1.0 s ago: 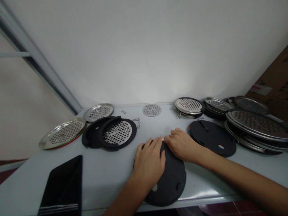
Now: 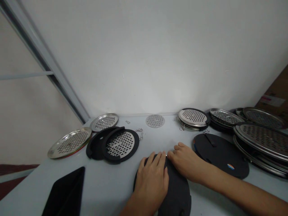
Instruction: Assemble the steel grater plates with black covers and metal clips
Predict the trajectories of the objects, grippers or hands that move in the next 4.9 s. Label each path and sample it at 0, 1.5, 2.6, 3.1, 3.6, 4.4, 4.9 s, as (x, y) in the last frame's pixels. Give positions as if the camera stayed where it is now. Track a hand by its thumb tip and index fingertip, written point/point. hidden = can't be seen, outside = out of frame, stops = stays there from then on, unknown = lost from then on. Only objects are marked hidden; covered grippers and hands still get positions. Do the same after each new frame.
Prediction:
black cover assembled with steel grater plate: (164, 189) (166, 143) (192, 112) stops
large perforated steel lid: (70, 142) hidden (66, 145) (63, 137) (61, 130) (163, 183) (163, 183)
gold metal tray: hidden hidden hidden hidden (66, 147) (66, 147) (57, 147)
small perforated steel disc: (155, 121) (155, 121) (155, 121) (155, 121) (155, 121) (154, 124) (163, 133)
left hand: (163, 167)/(165, 153) (157, 135)/(147, 125) (76, 131)/(64, 135) unknown
right hand: (171, 158)/(171, 160) (180, 145)/(179, 143) (202, 120)/(202, 118) (204, 121)/(203, 118) (203, 119)/(201, 111) (152, 130)/(150, 125) (162, 139)/(157, 132)

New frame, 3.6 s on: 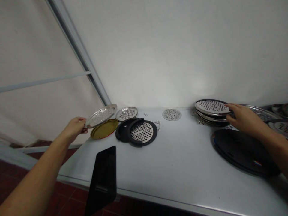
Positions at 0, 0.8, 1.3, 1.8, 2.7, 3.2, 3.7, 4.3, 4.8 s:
large perforated steel lid: (101, 116) (181, 167) (181, 167) (181, 167) (181, 167) (181, 167) (181, 167) (181, 168) (186, 137)
gold metal tray: (104, 129) (104, 129) (99, 128) (94, 127) (170, 127) (159, 121) (179, 132) (162, 119) (159, 114)
small perforated steel disc: (172, 115) (170, 117) (180, 126) (189, 134) (196, 125) (190, 121) (179, 131) (163, 118) (160, 114)
left hand: (92, 122)/(92, 122) (151, 148)/(151, 147) unknown
right hand: (226, 114)/(224, 105) (169, 122)/(167, 118) (179, 131)/(174, 125) (191, 132)/(186, 128) (187, 136)/(187, 136) (189, 124)/(190, 126) (177, 140)/(174, 139) (188, 146)/(191, 149) (193, 127)/(197, 128)

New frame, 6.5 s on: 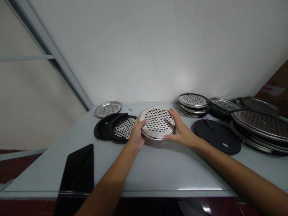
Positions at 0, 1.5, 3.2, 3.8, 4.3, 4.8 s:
large perforated steel lid: (157, 122) (164, 132) (168, 120) (168, 122) (169, 118) (167, 121)
black plastic cover with hole: (106, 127) (106, 127) (107, 126) (94, 121) (82, 116) (149, 120)
left hand: (148, 120)/(146, 114) (159, 126)/(154, 125) (107, 121)/(105, 124) unknown
right hand: (163, 135)/(167, 112) (176, 120)/(176, 124) (174, 116)/(173, 115) (173, 117)/(173, 116) (176, 114)/(175, 112) (174, 116)/(173, 116)

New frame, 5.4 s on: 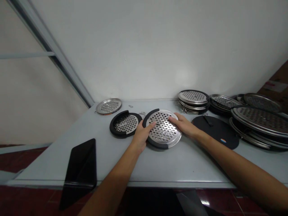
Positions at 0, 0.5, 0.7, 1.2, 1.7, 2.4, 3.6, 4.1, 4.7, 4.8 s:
large perforated steel lid: (163, 127) (169, 154) (167, 159) (168, 154) (164, 144) (164, 141) hidden hidden hidden hidden
black plastic cover with hole: (159, 128) (164, 153) (162, 158) (163, 154) (159, 145) (162, 141) (166, 147) stops
metal wire clip: (144, 118) (144, 118) (144, 118) (161, 119) (171, 125) (180, 118) (170, 135) (169, 128) stops
left hand: (156, 122)/(152, 118) (164, 138)/(164, 132) (163, 141)/(165, 135) (162, 137)/(161, 132) (152, 130)/(147, 136) (156, 128)/(152, 124) (169, 132)/(168, 138) (167, 127)/(166, 136) (171, 123)/(170, 127) (168, 122)/(169, 128)
right hand: (168, 117)/(168, 119) (155, 116)/(150, 113) (147, 121)/(142, 120) (164, 121)/(163, 122) (172, 125)/(174, 129) (180, 115)/(181, 120) (169, 133)/(169, 135) (168, 135)/(165, 131) (172, 132)/(168, 131) (172, 131)/(168, 129)

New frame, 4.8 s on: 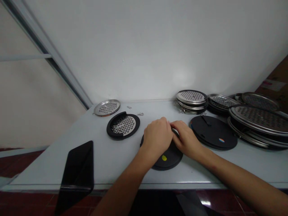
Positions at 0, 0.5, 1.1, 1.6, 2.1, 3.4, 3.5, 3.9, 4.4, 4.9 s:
black plastic cover with hole: (162, 148) (163, 148) (163, 148) (166, 160) (166, 161) (167, 164) (166, 163) (167, 165) (168, 166) (168, 167)
metal wire clip: (167, 127) (168, 127) (170, 123) (163, 130) (163, 131) (165, 133) (164, 134) (165, 134) (165, 135) (167, 136)
left hand: (167, 122)/(167, 128) (167, 122)/(166, 131) (167, 129)/(160, 127) (162, 136)/(161, 130) (164, 140)/(164, 133) (167, 143)/(163, 138) (166, 143)/(164, 138) (170, 146)/(166, 139) (168, 144)/(162, 137) (169, 148)/(165, 133)
right hand: (170, 132)/(167, 130) (171, 130)/(169, 132) (170, 126)/(171, 132) (167, 132)/(167, 136) (164, 134)/(166, 137) (169, 137)/(169, 140) (169, 137)/(169, 140) (170, 138)/(171, 141) stops

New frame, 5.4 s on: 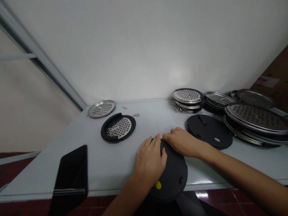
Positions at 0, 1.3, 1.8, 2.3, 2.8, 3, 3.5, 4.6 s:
black plastic cover with hole: (163, 169) (159, 165) (159, 165) (158, 166) (158, 166) (158, 166) (157, 167) (157, 114)
metal wire clip: (162, 137) (161, 135) (161, 134) (162, 135) (162, 135) (161, 135) (163, 138) (161, 104)
left hand: (162, 148)/(160, 135) (160, 144)/(160, 132) (160, 143)/(161, 133) (160, 144)/(163, 135) (160, 144)/(161, 132) (160, 144)/(160, 133) (161, 144)/(163, 138) (114, 115)/(110, 113)
right hand: (167, 139)/(166, 141) (165, 139)/(164, 140) (165, 139)/(163, 139) (166, 139)/(165, 141) (166, 139)/(166, 141) (165, 139)/(167, 142) (169, 141)/(171, 145) (162, 127)/(157, 120)

